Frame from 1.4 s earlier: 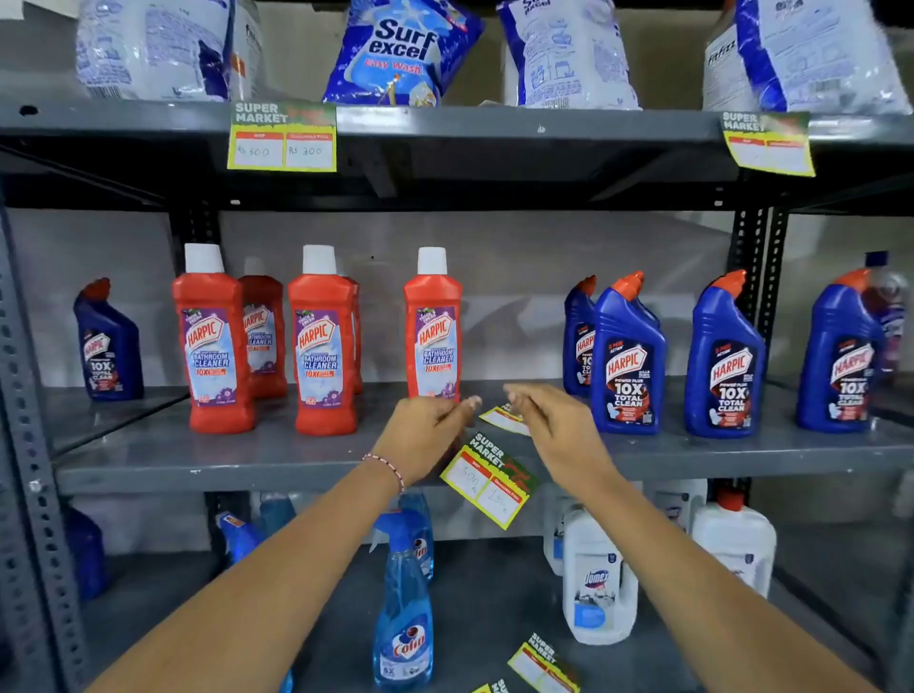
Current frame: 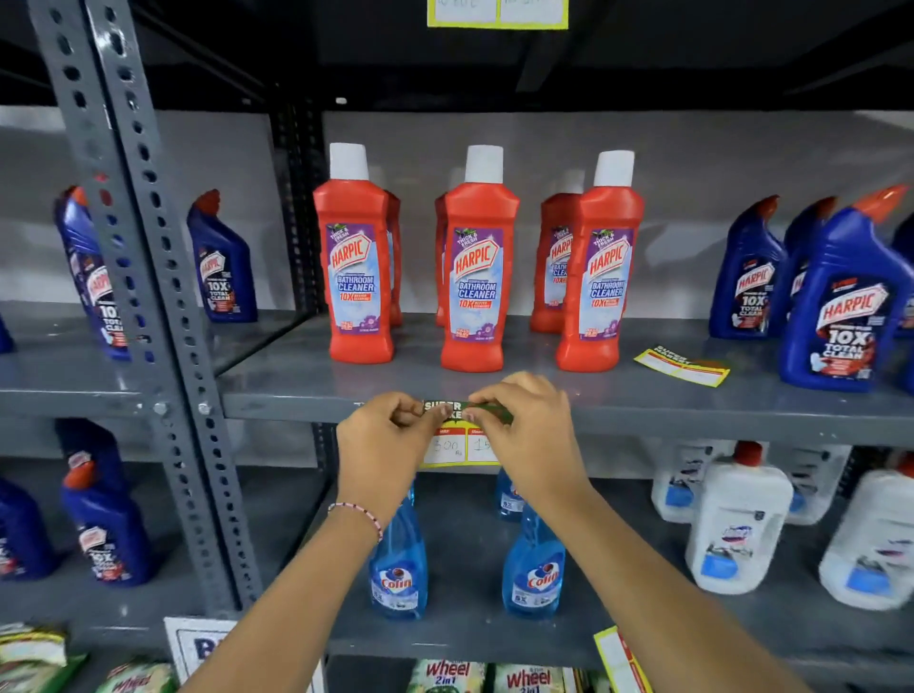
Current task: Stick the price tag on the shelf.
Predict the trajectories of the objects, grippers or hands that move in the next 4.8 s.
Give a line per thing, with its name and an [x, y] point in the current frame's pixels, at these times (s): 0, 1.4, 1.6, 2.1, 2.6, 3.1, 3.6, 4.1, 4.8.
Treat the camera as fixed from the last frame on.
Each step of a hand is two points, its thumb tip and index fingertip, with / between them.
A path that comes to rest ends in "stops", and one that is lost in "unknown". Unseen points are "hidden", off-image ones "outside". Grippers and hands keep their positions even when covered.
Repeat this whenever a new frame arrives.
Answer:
yellow and green price tag: [683, 367] [833, 388] outside outside stops
yellow and green price tag: [672, 622] [672, 622] [672, 622] [672, 622] [672, 622] [672, 622] [661, 614] [803, 683] outside
left hand: [442, 407]/[425, 421] [790, 350]/[804, 353] outside outside outside [774, 573]/[774, 575] [661, 606]/[639, 568] [800, 655]/[790, 660] [842, 663]/[813, 671]
right hand: [470, 414]/[470, 405] [841, 392]/[850, 355] outside outside outside [899, 577]/[898, 574] [691, 635]/[696, 602] [821, 661]/[819, 649] [886, 683]/[907, 683]

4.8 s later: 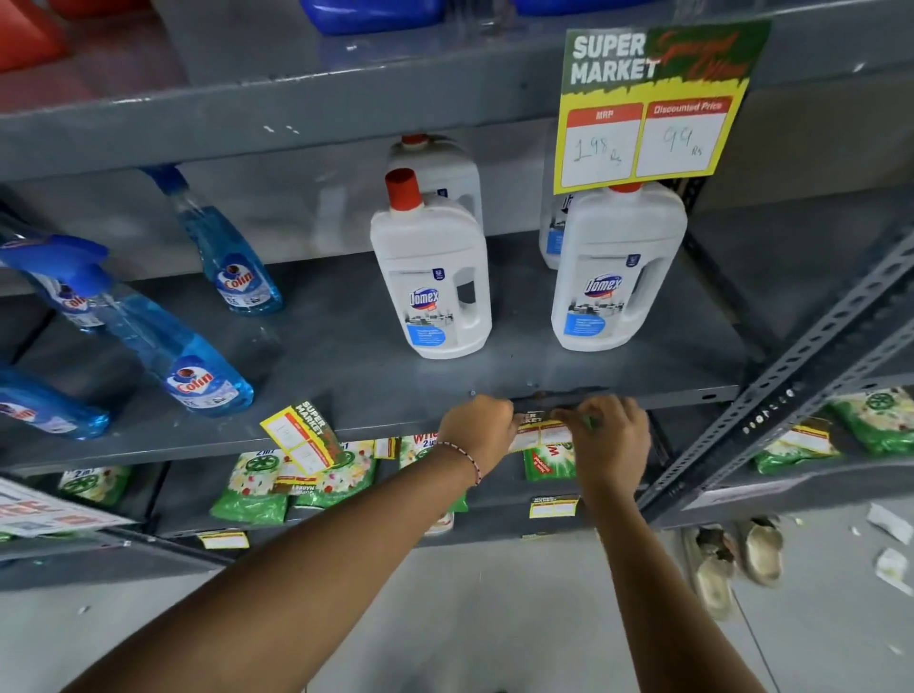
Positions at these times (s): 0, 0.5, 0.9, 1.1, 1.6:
yellow and green price tag: [301, 436] [293, 444] [174, 496] [66, 507] [52, 495]
left hand: [517, 410]/[496, 418] [314, 423]/[316, 409] [214, 463]/[215, 457] [122, 484]/[115, 475] [112, 468]/[104, 470]
right hand: [565, 419]/[582, 416] [458, 432]/[450, 431] [271, 466]/[255, 462] [152, 484]/[152, 477] [140, 463]/[141, 458]

